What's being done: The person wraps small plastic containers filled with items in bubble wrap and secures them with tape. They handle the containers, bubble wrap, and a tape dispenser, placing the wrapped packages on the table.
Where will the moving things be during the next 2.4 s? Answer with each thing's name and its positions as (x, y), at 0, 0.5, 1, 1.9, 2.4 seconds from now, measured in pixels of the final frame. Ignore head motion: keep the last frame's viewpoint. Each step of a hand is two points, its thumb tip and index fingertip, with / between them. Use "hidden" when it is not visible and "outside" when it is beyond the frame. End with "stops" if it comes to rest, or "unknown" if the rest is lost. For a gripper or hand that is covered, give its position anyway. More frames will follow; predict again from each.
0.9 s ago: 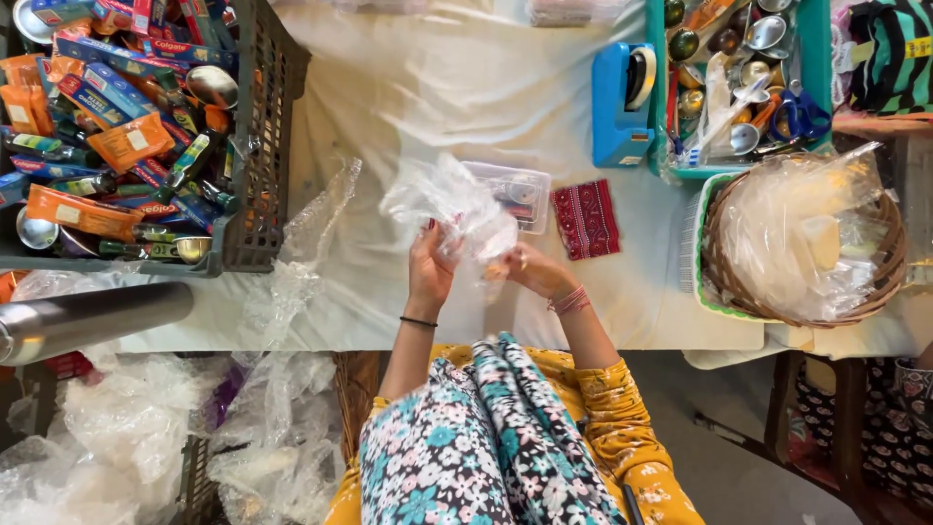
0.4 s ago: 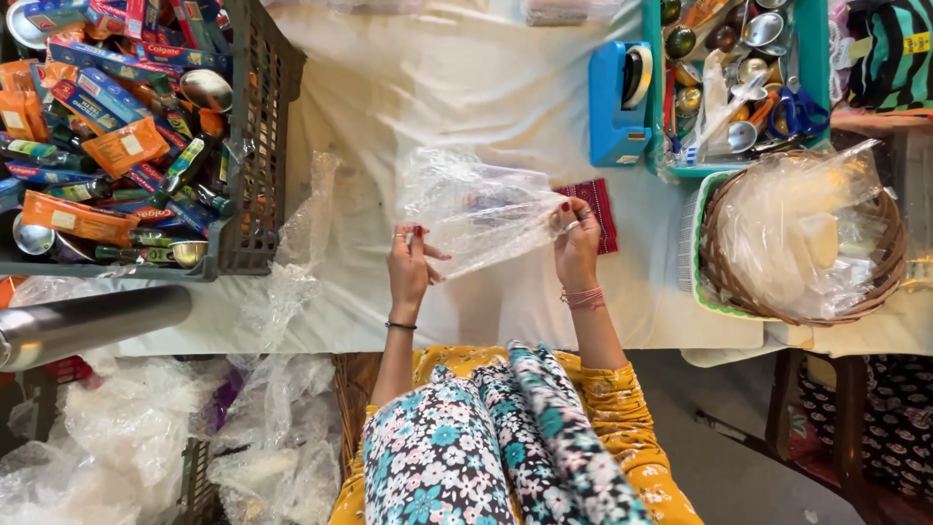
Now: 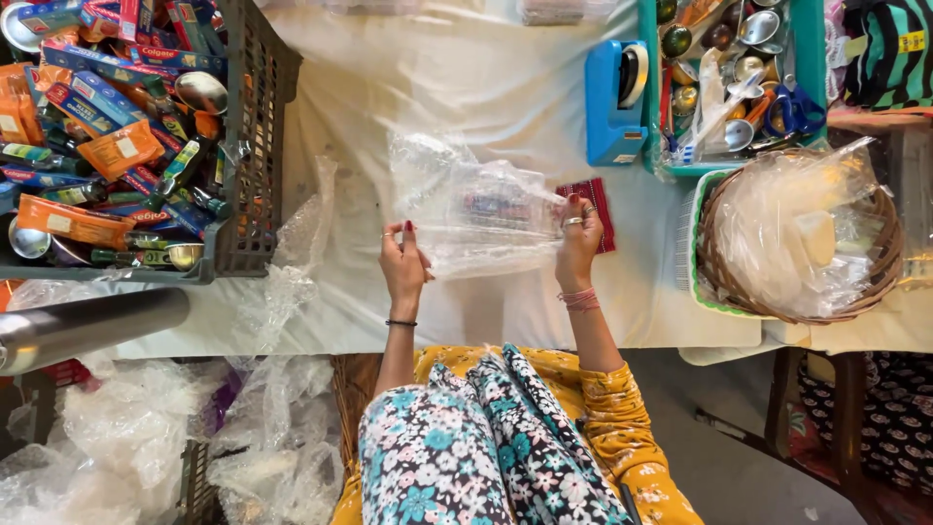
clear bubble wrap sheet: (475, 213) (475, 247) (475, 239) (477, 176) (477, 204)
left hand: (411, 224)/(410, 227) (480, 249)/(459, 193) (437, 235)/(417, 229) (449, 237)/(432, 208) (451, 269)/(446, 268)
right hand: (576, 198)/(568, 209) (507, 237)/(507, 247) (545, 234)/(552, 241) (535, 244)/(534, 230) (554, 235)/(555, 209)

